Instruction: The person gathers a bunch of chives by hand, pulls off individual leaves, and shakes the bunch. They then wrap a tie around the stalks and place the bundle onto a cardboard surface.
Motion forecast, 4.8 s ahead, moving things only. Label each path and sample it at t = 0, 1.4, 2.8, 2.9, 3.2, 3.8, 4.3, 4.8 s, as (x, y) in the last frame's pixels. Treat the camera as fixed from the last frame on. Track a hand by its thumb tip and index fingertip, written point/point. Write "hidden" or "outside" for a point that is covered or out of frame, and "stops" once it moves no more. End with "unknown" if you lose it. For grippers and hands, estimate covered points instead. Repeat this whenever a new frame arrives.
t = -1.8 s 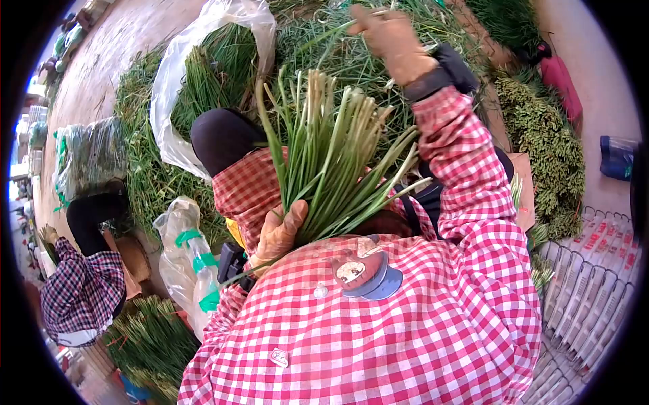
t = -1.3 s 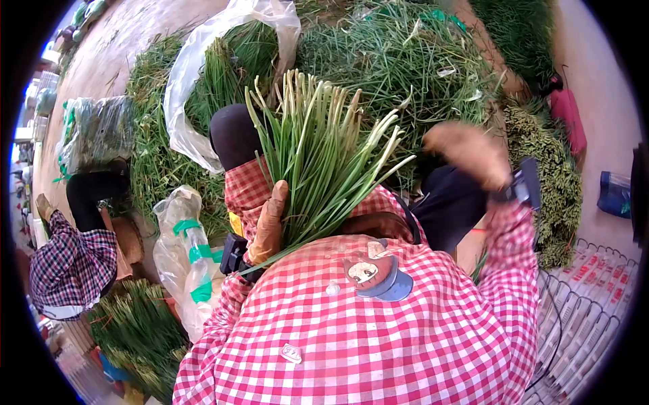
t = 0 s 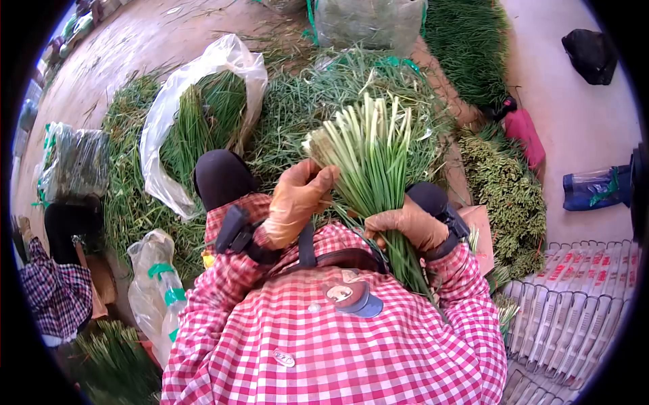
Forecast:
bunch of green chives: (377, 182) (362, 184) (243, 80) (251, 103) (281, 211) (280, 229) (272, 223) (275, 224)
loose chive stalk: hidden hidden (346, 212) (344, 210) (376, 194) (500, 80) (327, 161) (344, 161)
left hand: (333, 169)/(334, 175) (348, 138)/(370, 100) outside (156, 2)/outside (236, 102)/(256, 122) (291, 150)/(288, 151) (247, 152)/(259, 153) (255, 154)/(262, 154)
right hand: (369, 225)/(356, 211) (366, 232)/(350, 216) (353, 223)/(378, 225) (358, 221)/(373, 229) (401, 197)/(390, 206) (543, 149)/(509, 139) (373, 208)/(365, 193) (361, 214)/(354, 196)

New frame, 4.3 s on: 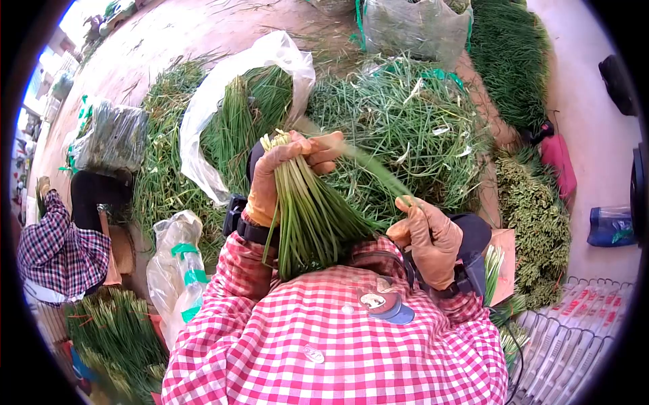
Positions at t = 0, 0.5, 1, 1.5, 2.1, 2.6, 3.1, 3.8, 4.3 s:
bunch of green chives: (309, 218) (312, 219) (316, 217) (317, 214) (311, 135) (452, 113) (487, 153) (422, 172) (421, 181)
loose chive stalk: (370, 164) (387, 166) (394, 162) (342, 192) hidden hidden hidden hidden hidden
left hand: (294, 146)/(306, 148) (301, 149)/(308, 150) (305, 147)/(313, 152) (304, 146)/(318, 152) (176, 67)/(178, 60) (497, 187)/(492, 186) (490, 230)/(488, 229) (431, 259)/(433, 250) (436, 256)/(432, 251)
right hand: (409, 215)/(403, 200) (398, 220)/(393, 202) (399, 210)/(400, 189) (367, 240)/(360, 218) (418, 222)/(426, 202) (415, 208)/(428, 179) (411, 250)/(413, 235) (452, 203)/(461, 185) (457, 158)/(460, 152)

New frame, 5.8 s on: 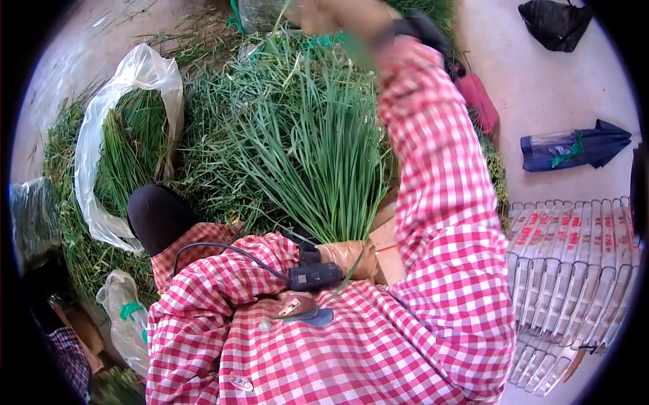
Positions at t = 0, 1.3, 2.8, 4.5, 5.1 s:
bunch of green chives: (324, 177) (332, 165) (322, 166) (308, 172) (371, 228)
left hand: (367, 265)/(362, 257) (358, 241)/(358, 248) (338, 235)/(356, 237) (357, 253)/(355, 250) (315, 220)/(348, 192)
right hand: (313, 32)/(322, 27) (406, 87)/(399, 92) (413, 45)/(408, 44) (369, 78)/(373, 79) (420, 172)/(413, 160)

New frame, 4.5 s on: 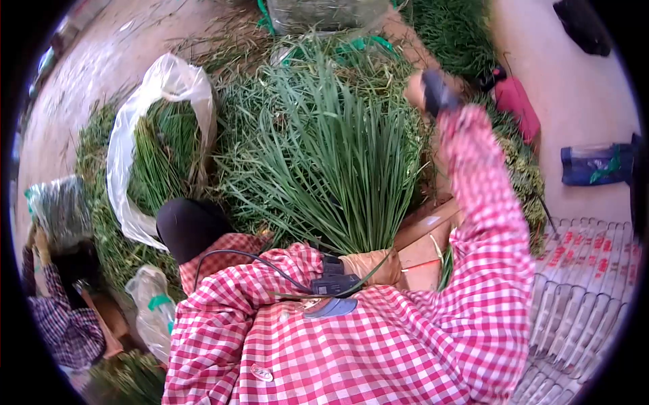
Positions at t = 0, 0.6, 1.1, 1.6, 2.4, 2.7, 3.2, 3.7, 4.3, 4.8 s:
bunch of green chives: (340, 182) (374, 289) (202, 119) (273, 187) (248, 197) (170, 152) (199, 149) (539, 313) (467, 262) (462, 251)
left hand: (383, 266)/(381, 263) (326, 247)/(360, 222) (47, 120)/(52, 136) (120, 123)/(155, 116) (84, 95)/(112, 104) (74, 58)/(85, 45) (308, 171)/(303, 28) (252, 69)/(270, 66) (324, 124)/(332, 126) (122, 155)/(140, 142)
right hand: (401, 87)/(406, 88) (446, 193)/(441, 179) (405, 215)/(407, 197) (338, 143)/(363, 63) (299, 170)/(294, 108) (320, 177)/(337, 150) (335, 265)/(394, 160) (507, 277)/(514, 269) (434, 268)/(471, 249) (449, 252)/(480, 243)

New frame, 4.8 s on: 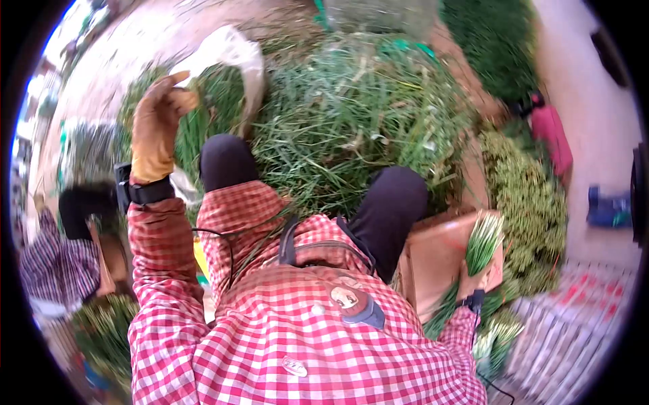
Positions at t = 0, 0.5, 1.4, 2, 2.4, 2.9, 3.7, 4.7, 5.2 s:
bunch of green chives: (479, 253) (467, 266) stops
bunch of chives with dry leaves: (193, 127) (193, 127) (186, 144) (128, 92) (213, 55) (408, 16) (459, 17) (332, 122) (284, 190)
left hand: (170, 85)/(189, 80) (157, 207)/(162, 206) (180, 124)/(186, 122) (86, 79)/(104, 42) (156, 40)/outside (311, 212)/(313, 203) (275, 196)/(290, 206) (326, 118)/(355, 125) (235, 261)/(255, 234)
right hand: (464, 263)/(496, 260) (489, 220)/(506, 214) (335, 198)/(345, 182) (158, 158)/(155, 75) (235, 141)/(281, 26) outside outside (352, 246)/(354, 200) (404, 130)/(339, 107)

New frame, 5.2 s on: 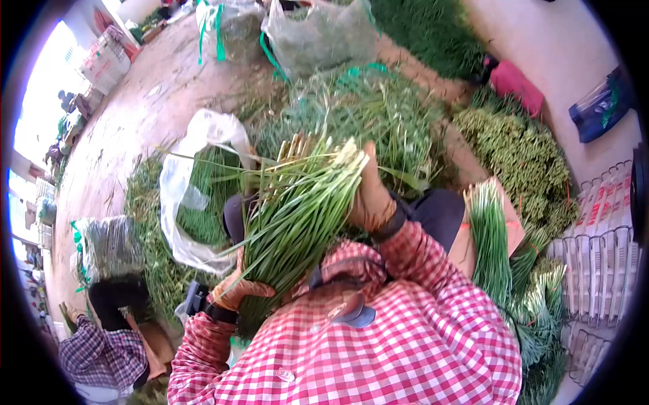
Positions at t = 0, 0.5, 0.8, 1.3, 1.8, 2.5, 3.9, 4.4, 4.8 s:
bunch of chives with dry leaves: (294, 218) (295, 240) (287, 238) (277, 245) (269, 235) (278, 248) (302, 242) (310, 247) (296, 249)
left hand: (274, 290)/(285, 266) (284, 308)/(286, 284) (284, 305)/(279, 281) (260, 303)/(248, 280) (268, 306)/(255, 271) (258, 305)/(248, 281) (271, 294)/(265, 273) stops
right hand: (365, 143)/(314, 146) (362, 103)/(367, 106) (311, 200)/(319, 156) (325, 167)/(334, 169) (322, 228)/(312, 173) (384, 137)/(383, 128) (351, 194)/(338, 188) (316, 219)/(319, 189) (323, 210)/(323, 202)

